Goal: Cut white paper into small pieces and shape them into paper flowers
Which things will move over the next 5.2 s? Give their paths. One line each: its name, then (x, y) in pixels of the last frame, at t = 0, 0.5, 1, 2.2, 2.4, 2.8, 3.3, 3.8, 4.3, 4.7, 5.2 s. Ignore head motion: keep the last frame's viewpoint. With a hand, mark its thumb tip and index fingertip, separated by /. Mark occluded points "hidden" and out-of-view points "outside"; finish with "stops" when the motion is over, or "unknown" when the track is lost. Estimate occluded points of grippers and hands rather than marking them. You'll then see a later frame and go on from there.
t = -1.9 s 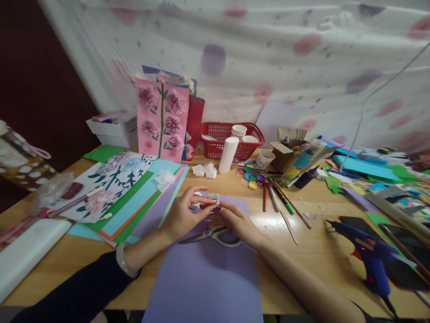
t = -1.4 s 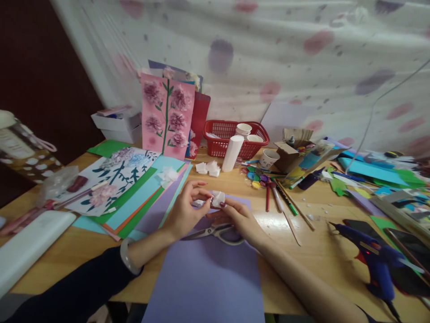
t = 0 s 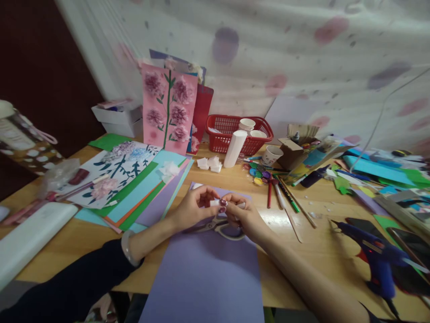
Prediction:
left hand: (224, 209)/(218, 201) (215, 190)/(212, 194) (219, 202)/(213, 202) (216, 205)/(216, 213) (216, 208)/(216, 212) (214, 206)/(214, 212) (219, 208)/(216, 210) (219, 207)/(218, 207) (216, 205)/(216, 210) (216, 205)/(214, 211) (210, 200)/(211, 208)
right hand: (223, 201)/(224, 205) (220, 202)/(222, 206) (225, 204)/(225, 208) (223, 212)/(219, 218) (221, 212)/(219, 219) (227, 210)/(223, 217) (226, 204)/(225, 214) (227, 206)/(226, 213) (225, 203)/(226, 214) (220, 210)/(222, 220) (227, 205)/(229, 213)

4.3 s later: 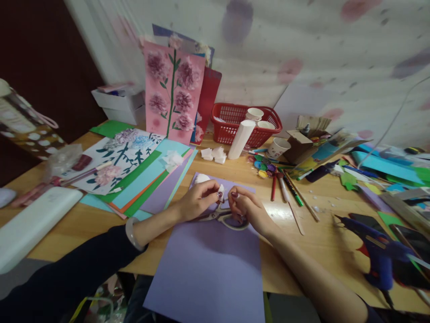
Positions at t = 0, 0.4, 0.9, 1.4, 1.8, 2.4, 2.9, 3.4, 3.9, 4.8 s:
small stack of white tissue paper: (221, 190) (222, 194) (219, 193) (213, 188) (219, 192) (215, 187) (231, 197) (236, 195) (236, 199) (237, 193)
thin white tissue petal: hidden hidden (227, 193) (232, 182) (180, 156) hidden hidden hidden hidden hidden
left hand: (221, 196)/(221, 200) (222, 195)/(219, 202) (216, 191)/(216, 198) (213, 185)/(214, 191) (224, 193)/(219, 200) (221, 189)/(214, 186) (236, 204)/(229, 194) (240, 208)/(234, 193) (235, 195)/(235, 198) (224, 185)/(230, 188)
right hand: (231, 194)/(231, 205) (225, 201)/(227, 210) (233, 196)/(234, 204) (237, 186)/(235, 192) (183, 158)/(186, 164) (223, 173)/(225, 177) (236, 194)/(236, 201) (238, 201)/(236, 209) (243, 202)/(233, 203) (244, 196)/(236, 201)

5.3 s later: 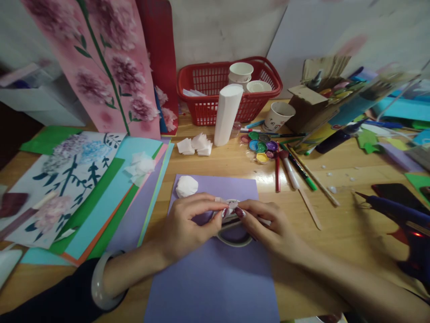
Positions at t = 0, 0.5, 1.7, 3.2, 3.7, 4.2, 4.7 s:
small stack of white tissue paper: (231, 208) (231, 208) (229, 212) (263, 215) (255, 218) (258, 216) (252, 217)
thin white tissue petal: hidden hidden (214, 196) (136, 163) hidden hidden hidden
left hand: (222, 212)/(231, 208) (220, 212)/(229, 208) (213, 202)/(209, 206) (137, 153)/(139, 142) (263, 236)/(260, 215) (246, 221)/(252, 220) (240, 212)/(238, 213)
right hand: (238, 213)/(227, 215) (237, 214)/(226, 216) (239, 213)/(236, 218) (250, 191)/(238, 197) (253, 184)/(232, 195) (257, 188)/(237, 196) (247, 203)/(231, 196)

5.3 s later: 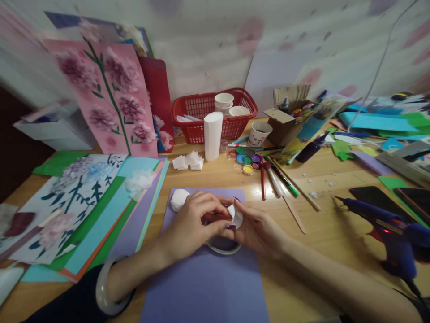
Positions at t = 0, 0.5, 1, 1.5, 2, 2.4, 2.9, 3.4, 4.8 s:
small stack of white tissue paper: (235, 216) (234, 218) (239, 208) (245, 210) (245, 216) (246, 216) (250, 212) (251, 210) (248, 213)
small layered white tissue piece: hidden hidden (212, 200) (220, 208) (224, 218) (224, 219) (223, 216) (224, 213) (218, 205)
left hand: (229, 222)/(229, 221) (226, 220)/(220, 222) (213, 199)/(203, 190) (224, 218)/(221, 199) (224, 227)/(228, 209) (222, 226)/(228, 209) (222, 220)/(228, 209) (216, 211)/(229, 212) (209, 195)/(207, 189)
right hand: (232, 202)/(218, 200) (227, 213)/(219, 213) (230, 211)/(225, 207) (232, 206)/(230, 210) (231, 219)/(232, 223) (233, 225)/(233, 221) (231, 214)/(231, 216) (232, 213)/(231, 215) (227, 213)/(228, 215)

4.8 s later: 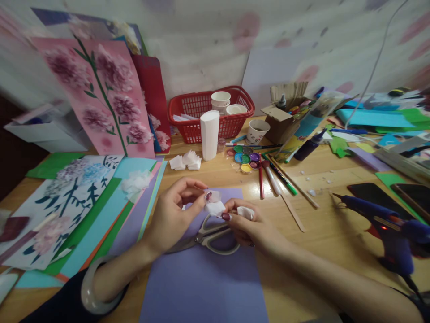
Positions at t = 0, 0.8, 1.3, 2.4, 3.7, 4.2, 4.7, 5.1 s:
small layered white tissue piece: (215, 205) (215, 199) (222, 210) (222, 212) (225, 203) stops
left hand: (206, 196)/(204, 190) (200, 191)/(209, 182) (212, 209)/(227, 207) (215, 211)/(224, 208) (213, 215)/(227, 206) stops
right hand: (224, 213)/(226, 216) (225, 208)/(230, 213) (226, 211)/(227, 218) (226, 210)/(228, 218) (233, 202)/(234, 211) stops

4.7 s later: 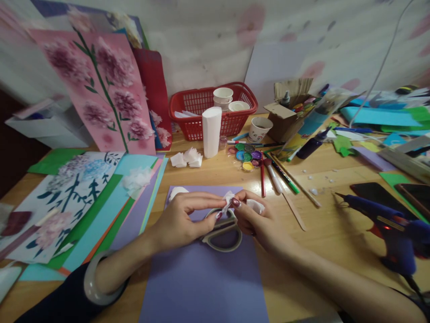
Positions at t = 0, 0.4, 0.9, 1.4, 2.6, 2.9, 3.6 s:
small stack of white tissue paper: (255, 207) (255, 207) (253, 208) (248, 213) (240, 215) (242, 210) hidden
small layered white tissue piece: (227, 202) (227, 202) (224, 203) (220, 213) (216, 219) (219, 221) (217, 223)
left hand: (217, 214)/(229, 206) (217, 214)/(228, 205) (216, 207)/(223, 202) (214, 207)/(218, 208) (213, 212)/(219, 197) (219, 218)/(223, 210) (219, 217)/(214, 217)
right hand: (234, 200)/(235, 209) (235, 200)/(234, 209) (231, 202)/(231, 209) (223, 213)/(224, 213) (233, 223)/(233, 226) (230, 216)/(233, 219) (232, 196)/(234, 207)

